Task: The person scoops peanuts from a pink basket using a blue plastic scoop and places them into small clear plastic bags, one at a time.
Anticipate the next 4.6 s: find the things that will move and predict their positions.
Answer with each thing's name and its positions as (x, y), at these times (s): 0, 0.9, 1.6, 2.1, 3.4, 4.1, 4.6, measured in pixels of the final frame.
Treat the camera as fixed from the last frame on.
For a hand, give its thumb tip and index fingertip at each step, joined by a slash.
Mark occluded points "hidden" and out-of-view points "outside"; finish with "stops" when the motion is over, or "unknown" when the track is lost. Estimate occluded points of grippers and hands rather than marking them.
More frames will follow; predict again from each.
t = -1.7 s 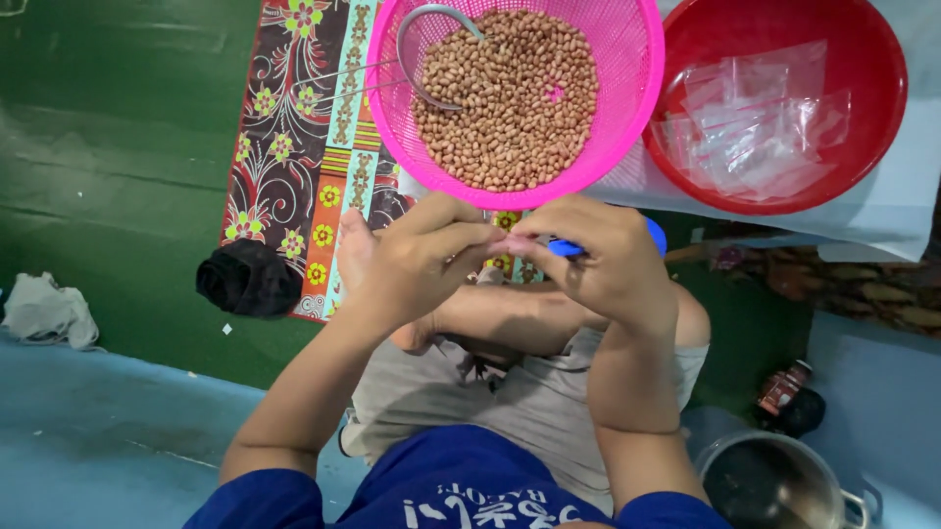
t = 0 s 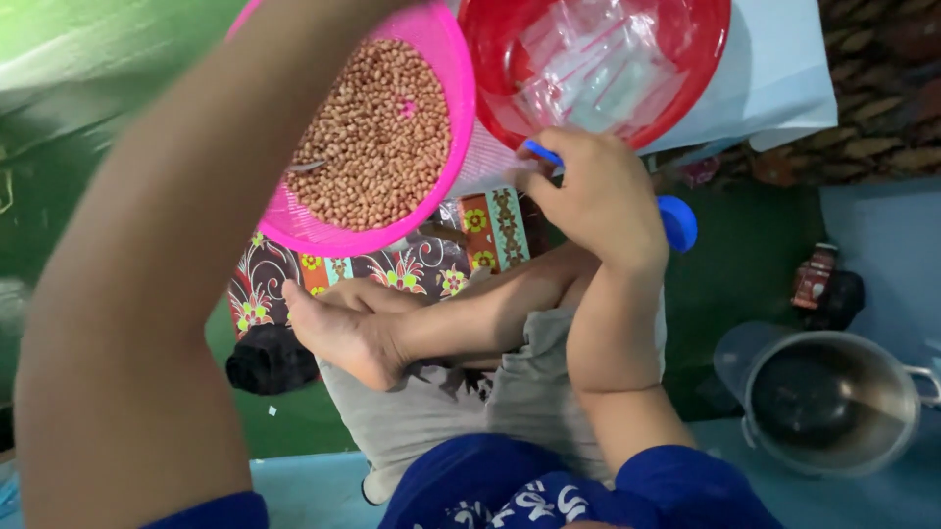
blue plastic scoop: (625, 198) (626, 206) (587, 144) (512, 224) (415, 361) (349, 176) (348, 138)
small clear plastic bag: hidden (533, 97) (515, 87) (416, 208) (355, 340) (232, 260) (278, 201)
right hand: (510, 171)/(530, 165) (510, 205)/(505, 174) (516, 138)/(535, 128) (437, 220)/(440, 216) (364, 353)/(360, 355) (331, 163)/(382, 140) (357, 143)/(374, 122)

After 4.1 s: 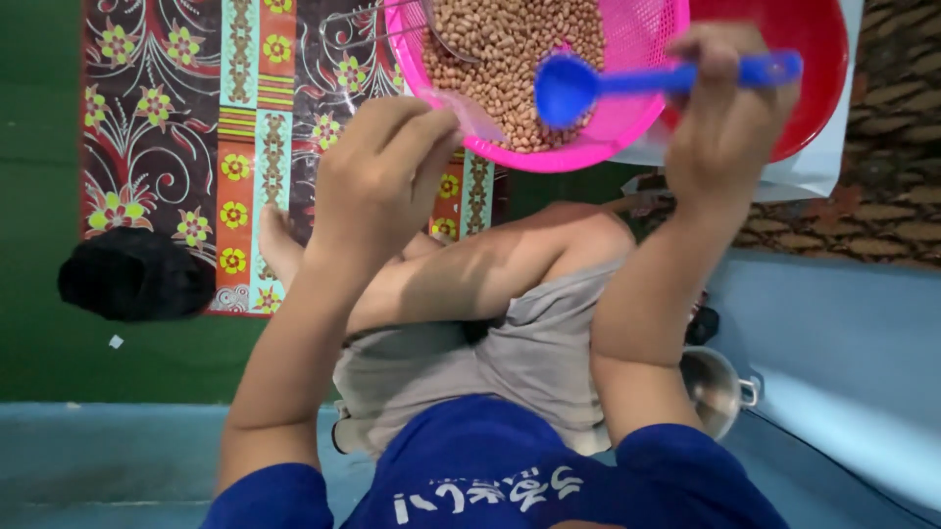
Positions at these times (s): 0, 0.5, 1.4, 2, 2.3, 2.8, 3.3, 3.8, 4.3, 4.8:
blue plastic scoop: (647, 81) (602, 44) (651, 40) (658, 42) (675, 42) (621, 66) (801, 172) (704, 194) (684, 189) (668, 184)
small clear plastic bag: (468, 118) (495, 75) (492, 74) (490, 72) (494, 70) (508, 63) (548, 75) (598, 177) (569, 185) (549, 184)
left hand: (451, 126)/(446, 117) (485, 84)/(482, 74) (485, 84)/(481, 88) (471, 84)/(476, 89) (485, 76)/(476, 60) (500, 62)/(484, 39) (548, 91)/(547, 80) (594, 200)/(611, 177) (567, 184)/(577, 155) (548, 193)/(555, 181)
right hand: (724, 59)/(670, 60) (633, 53)/(618, 40) (687, 63)/(671, 43) (703, 61)/(680, 42) (727, 69)/(701, 49) (647, 138)/(640, 105) (830, 243)/(781, 198) (612, 182)/(606, 177) (596, 193)/(595, 188) (574, 189)/(570, 167)

